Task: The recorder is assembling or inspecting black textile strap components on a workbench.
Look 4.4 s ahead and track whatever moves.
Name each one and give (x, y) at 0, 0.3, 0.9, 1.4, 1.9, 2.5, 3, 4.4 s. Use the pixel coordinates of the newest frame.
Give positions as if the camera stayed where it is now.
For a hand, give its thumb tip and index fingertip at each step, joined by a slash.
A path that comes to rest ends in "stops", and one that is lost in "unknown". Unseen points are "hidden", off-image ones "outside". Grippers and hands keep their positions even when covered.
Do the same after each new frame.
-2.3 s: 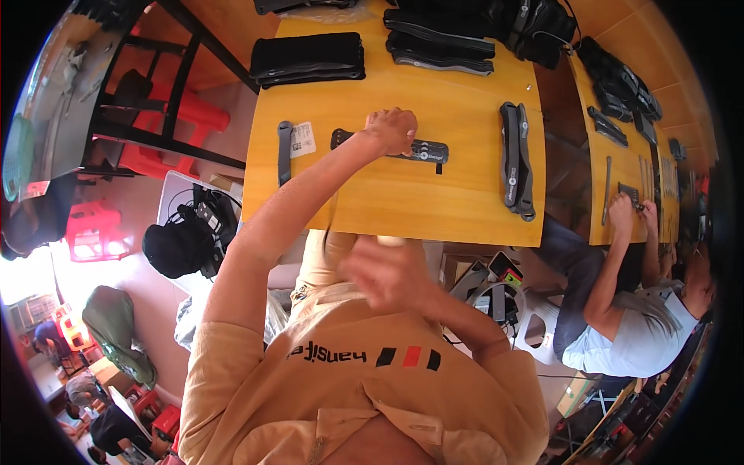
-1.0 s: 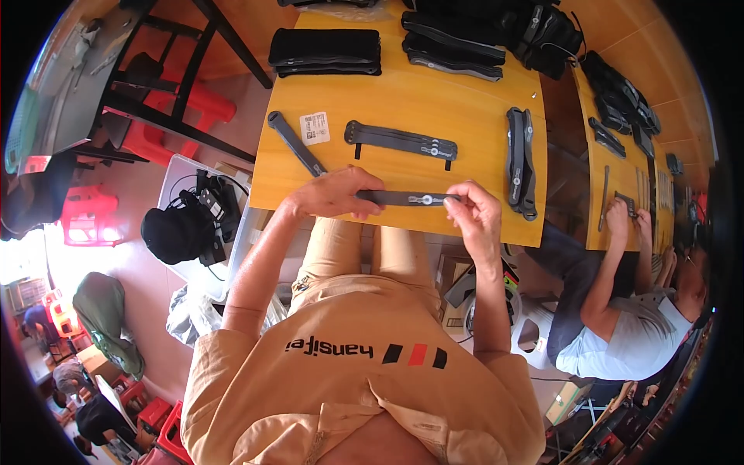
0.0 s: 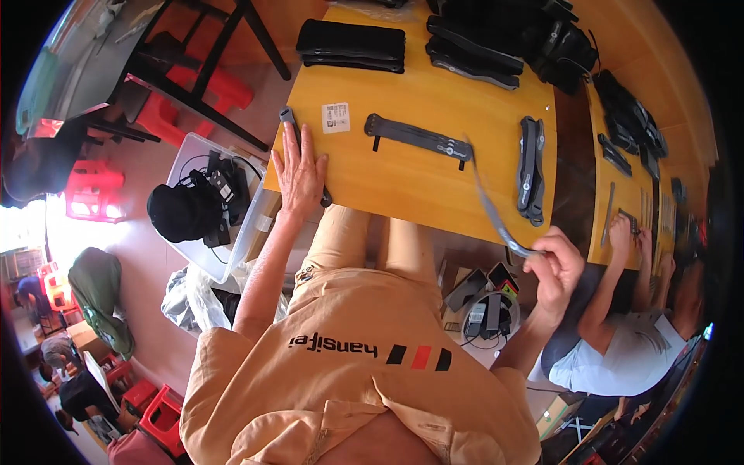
dark gray strap with white logo: (493, 215) (433, 219) (414, 166) (415, 143) stops
left hand: (322, 157)/(303, 127) (377, 180)/(354, 129) (373, 158)/(372, 164) (368, 133)/(367, 133) stops
right hand: (528, 255)/(530, 248) (480, 250)/(480, 243) (471, 185)/(470, 183) (467, 160)/(470, 159) stops

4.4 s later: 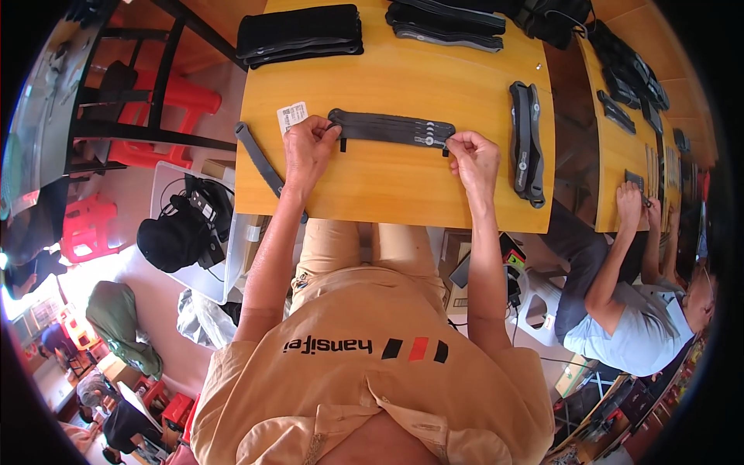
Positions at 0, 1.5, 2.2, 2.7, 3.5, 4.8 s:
dark gray strap bundle: (264, 166) (264, 166) (264, 166) (264, 166) (267, 184) (293, 216)
left hand: (336, 129)/(329, 130) (336, 128)/(326, 129) (330, 128)/(314, 111) (379, 156)/(356, 107) (278, 216)/(295, 210) (339, 242)/(338, 233)
right hand: (450, 139)/(449, 142) (449, 138)/(450, 140) (471, 149)/(469, 143) (412, 158)/(432, 122) (305, 212)/(298, 197) (366, 264)/(357, 261)

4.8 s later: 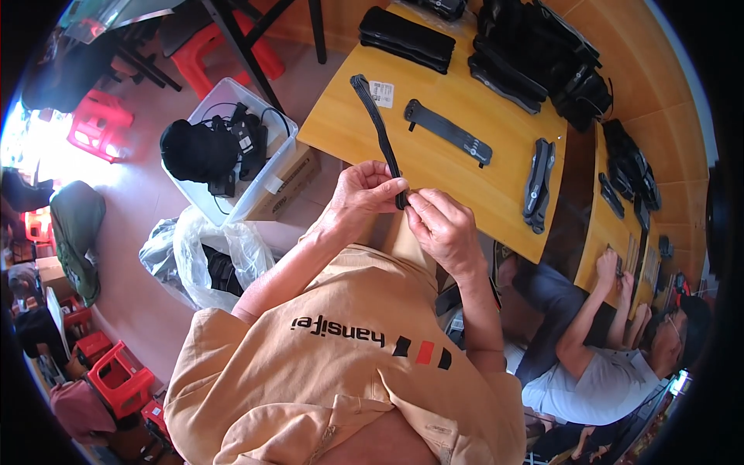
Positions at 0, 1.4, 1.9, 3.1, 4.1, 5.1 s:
dark gray strap bundle: (382, 137) (402, 137) (400, 133) (401, 125) (405, 143) (410, 217)
left hand: (402, 179)/(398, 176) (418, 175)/(412, 175) (419, 171)/(411, 171) (409, 173)/(404, 149) (408, 177)/(388, 188) (406, 208)/(382, 228)
right hand: (414, 207)/(414, 197) (431, 207)/(430, 194) (433, 203)/(428, 188) (420, 179)/(419, 173) (411, 179)/(411, 180) (437, 205)/(433, 226)

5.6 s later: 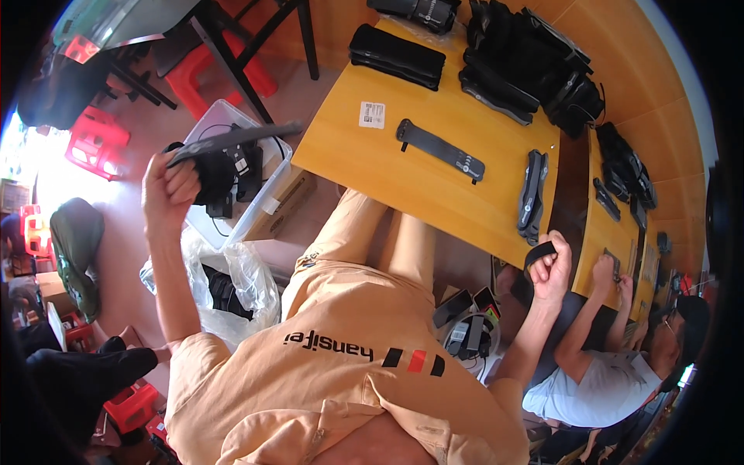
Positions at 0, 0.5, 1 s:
dark gray strap bundle: (230, 138) (339, 135) (349, 132)
dark gray strap: (538, 252) (474, 258) (432, 248)
left hand: (174, 147)/(166, 176) (319, 167)/(325, 184) (426, 222)/(429, 197)
right hand: (559, 233)/(557, 254) (506, 258)/(504, 257) (459, 246)/(456, 236)

